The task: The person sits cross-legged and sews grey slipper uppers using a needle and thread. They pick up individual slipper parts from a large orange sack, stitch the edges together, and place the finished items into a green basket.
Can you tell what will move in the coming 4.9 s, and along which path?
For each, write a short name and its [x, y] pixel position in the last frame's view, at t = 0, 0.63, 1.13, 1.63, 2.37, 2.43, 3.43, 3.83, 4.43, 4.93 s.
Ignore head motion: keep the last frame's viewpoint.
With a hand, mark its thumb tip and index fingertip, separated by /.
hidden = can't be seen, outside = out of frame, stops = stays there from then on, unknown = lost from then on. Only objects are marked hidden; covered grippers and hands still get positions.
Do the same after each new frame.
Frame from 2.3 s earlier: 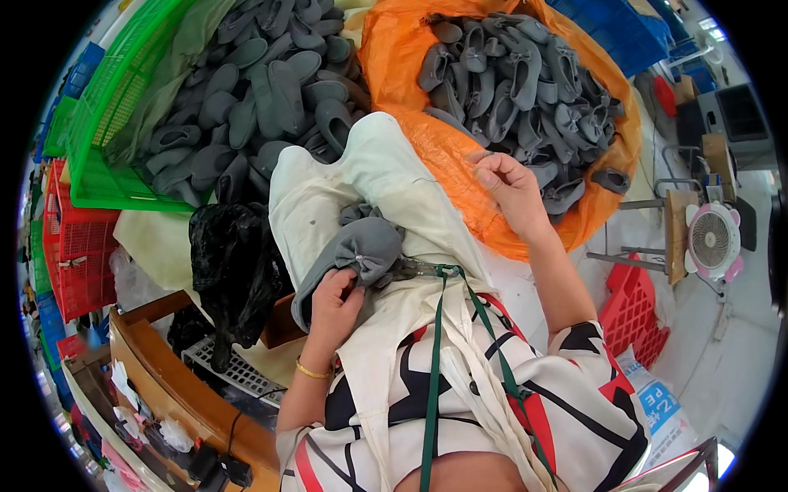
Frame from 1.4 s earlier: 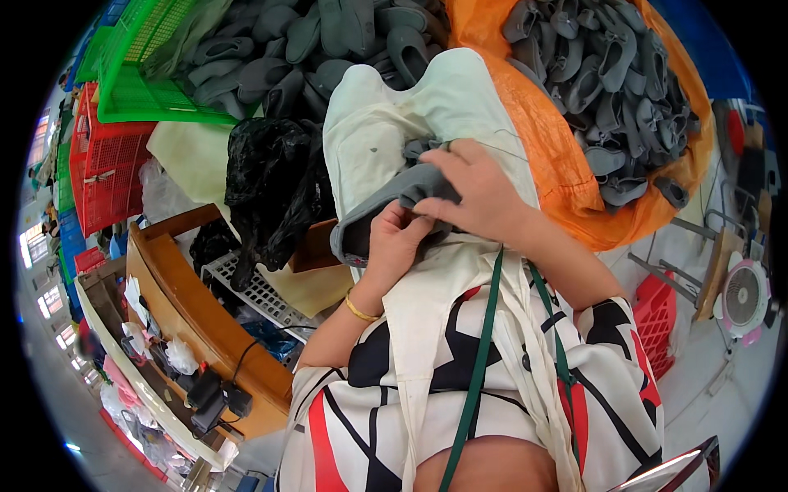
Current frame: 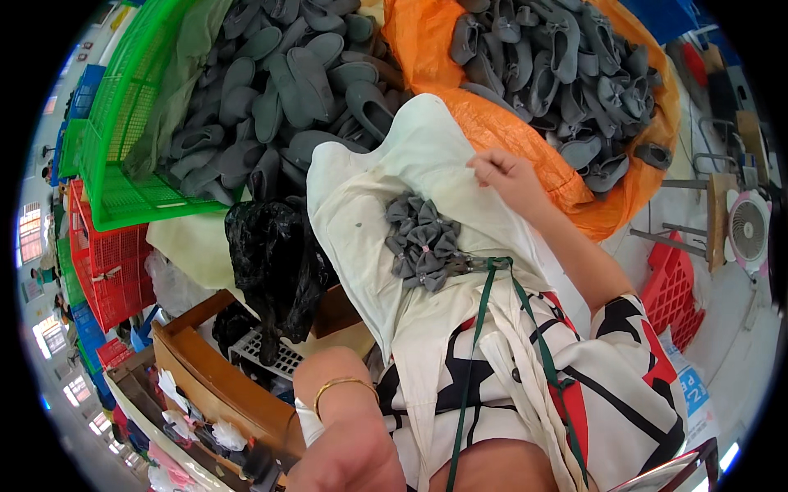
grey fabric bow: hidden hidden [397, 246] [401, 253] [413, 277] [413, 277] [422, 284] [411, 275] [378, 251] [400, 211]
sewing needle with thread: [469, 166] [430, 223] [419, 231] [406, 240] [418, 266] [418, 267] [424, 282] [414, 268] [533, 114] hidden
left hand: outside [393, 260]/[396, 247] [393, 258]/[383, 249] [400, 263]/[397, 250] [410, 283]/[403, 269] [410, 282]/[403, 269] [422, 291]/[419, 279] [420, 277]/[415, 265] [381, 253]/[373, 246] [399, 216]/[397, 210]
right hand: [478, 166]/[472, 167] [440, 225]/[436, 221] [410, 239]/[406, 235] [421, 239]/[413, 236] [441, 263]/[427, 261] [442, 265]/[427, 263] [428, 280]/[417, 261] [423, 268]/[422, 259] [553, 80]/[565, 97] [420, 213]/[411, 199]

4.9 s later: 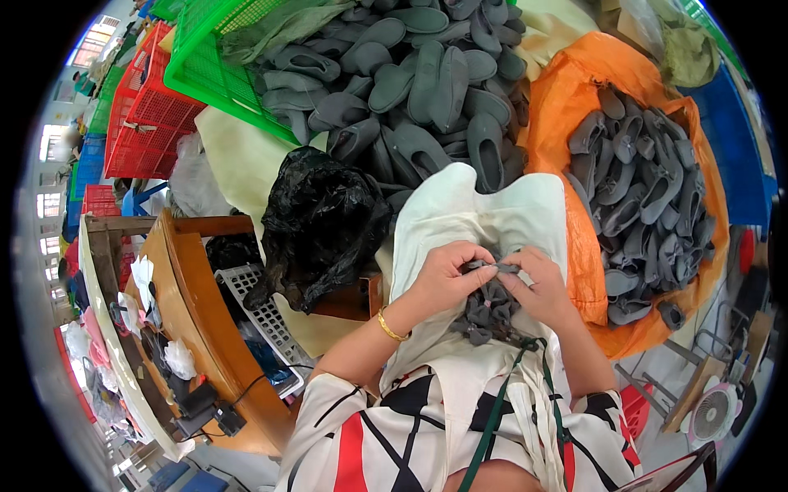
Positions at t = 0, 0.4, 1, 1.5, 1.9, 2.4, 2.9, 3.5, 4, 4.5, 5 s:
grey slipper: [422, 151] [422, 151] [430, 102] [444, 264] [439, 261] [436, 257] [437, 257] [436, 262] [436, 260] [435, 260] [431, 267]
grey fabric bow: [491, 268] [519, 228] [525, 212] [527, 211] [434, 284] [427, 281] [427, 282] stops
left hand: [490, 273]/[489, 266] [422, 158]/[425, 160] [427, 102]/[419, 104] [445, 284]/[443, 272] [447, 273]/[449, 266] [437, 260]/[437, 254] [437, 264]/[438, 253] [445, 269]/[444, 259] [440, 267]/[440, 258] [440, 266]/[439, 255] [454, 274]/[453, 259]
right hand: [505, 280]/[506, 265] [530, 241]/[534, 234] [537, 229]/[537, 226] [541, 227]/[533, 232] [456, 299]/[456, 287] [465, 269]/[465, 266] [469, 273]/[463, 266] [470, 278]/[469, 275] [469, 278]/[463, 272] [466, 277]/[463, 271] [470, 258]/[468, 250]

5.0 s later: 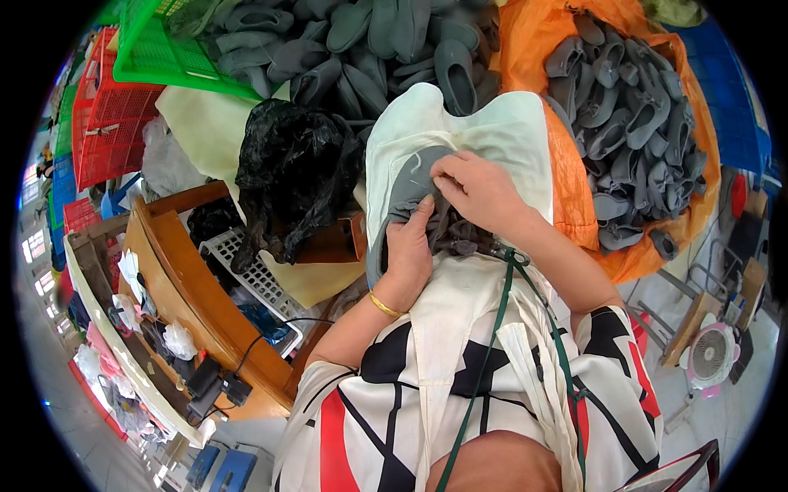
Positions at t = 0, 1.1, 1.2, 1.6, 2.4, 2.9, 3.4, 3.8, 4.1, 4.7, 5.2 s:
grey slipper: [406, 197] [404, 192] [419, 172] [464, 196] [466, 194] [460, 190] stops
grey fabric bow: [408, 214] [416, 202] [425, 189] [476, 214] [461, 215] [461, 221] [461, 221] [469, 224] [474, 229] [481, 227] [481, 227]
sewing needle with thread: [432, 176] [461, 153] [514, 150] [612, 183] [596, 189] [474, 230] [470, 229] [478, 232] [479, 232] [482, 237] [488, 238]
left hand: [429, 200]/[427, 185] [443, 198]/[442, 204] [445, 195]/[436, 200] [473, 222]/[470, 214] [461, 222]/[464, 219] [455, 223]/[468, 219] [454, 224]/[467, 220] [457, 229]/[465, 220] [466, 233]/[471, 225] [471, 236]/[472, 226] [472, 236]/[473, 227]
right hand: [443, 181]/[439, 173] [462, 160]/[462, 170] [517, 150]/[514, 160] [641, 183]/[637, 192] [615, 185]/[611, 183] [487, 239]/[481, 232] [485, 237]/[477, 231] [487, 240]/[480, 236] [484, 238]/[486, 241] [485, 238]/[487, 239] [491, 243]/[493, 244]

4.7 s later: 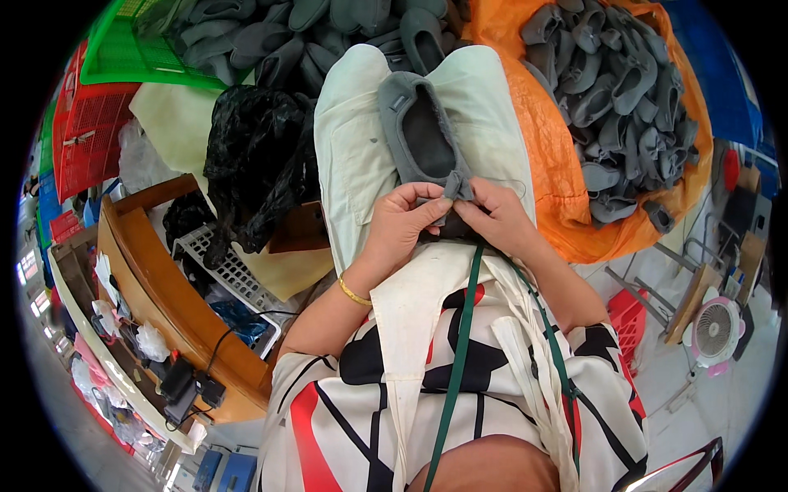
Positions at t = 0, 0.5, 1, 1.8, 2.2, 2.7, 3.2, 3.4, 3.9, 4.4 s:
grey fabric bow: [453, 192] [454, 192] [454, 193] [454, 202] [431, 203] [420, 217] [429, 216] [427, 217] [431, 220] hidden
sewing needle with thread: [456, 203] [463, 205] [457, 204] [447, 162] [433, 173] [445, 217] [631, 173] [600, 165] [432, 205] [430, 208]
left hand: [442, 202]/[443, 191] [442, 201]/[444, 193] [443, 203]/[444, 194] [446, 211]/[445, 205] [425, 207]/[422, 200] [432, 221]/[429, 213] [420, 224]/[419, 214] [418, 223]/[417, 213] [421, 228]/[419, 221] unknown
right hand: [459, 205]/[462, 205] [467, 210]/[469, 211] [460, 209]/[455, 204] [459, 177]/[456, 165] [437, 183]/[438, 178] [444, 215]/[462, 218] [657, 167]/[655, 172] [626, 156]/[617, 145] [450, 211]/[442, 207] [450, 213]/[443, 208]

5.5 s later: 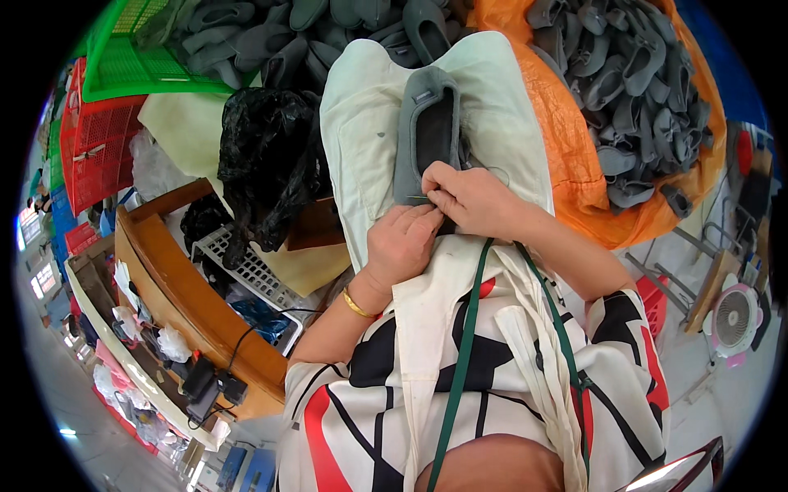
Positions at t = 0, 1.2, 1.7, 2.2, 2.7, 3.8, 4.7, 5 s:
grey fabric bow: [442, 216] [443, 212] [430, 206] stops
sewing needle with thread: [420, 197] [598, 93] [439, 203] [439, 207] [436, 205] [421, 191] [441, 125] [570, 83]
left hand: [432, 222]/[440, 213] [432, 216]/[430, 208] stops
right hand: [435, 197]/[437, 189] [636, 88]/[631, 87] [456, 209]/[455, 205] [457, 214]/[458, 212] [457, 224]/[454, 213] [432, 192]/[438, 186] [445, 123]/[447, 147] [613, 73]/[607, 72]

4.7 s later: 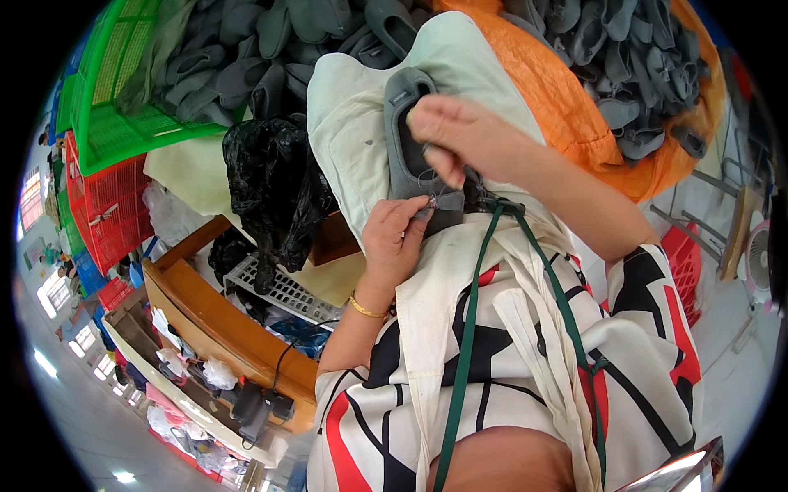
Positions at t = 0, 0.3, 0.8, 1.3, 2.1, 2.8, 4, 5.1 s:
grey slipper: [415, 154] [419, 151] [418, 147] [416, 149] [416, 152] [361, 167] [377, 181] [369, 188]
grey fabric bow: [433, 204] [433, 205] [434, 203] [434, 202] [430, 180] [327, 178] [350, 152] [349, 173]
sewing needle with thread: [412, 123] [527, 45] [421, 170] [417, 150] [442, 144] [428, 171] [420, 190] [362, 169]
left hand: [424, 214]/[423, 200] [421, 217]/[424, 202] [422, 213]/[423, 199] [422, 206]/[423, 198] [424, 210]/[417, 212] [305, 156]/[301, 137] [318, 158]/[325, 157] [336, 178]/[334, 174]
right hand: [414, 120]/[425, 143] [569, 20]/[561, 21] [449, 187]/[446, 183] [441, 168]/[443, 163] [438, 135]/[442, 146] [441, 170]/[456, 164] [421, 197]/[428, 176] [375, 173]/[366, 160]

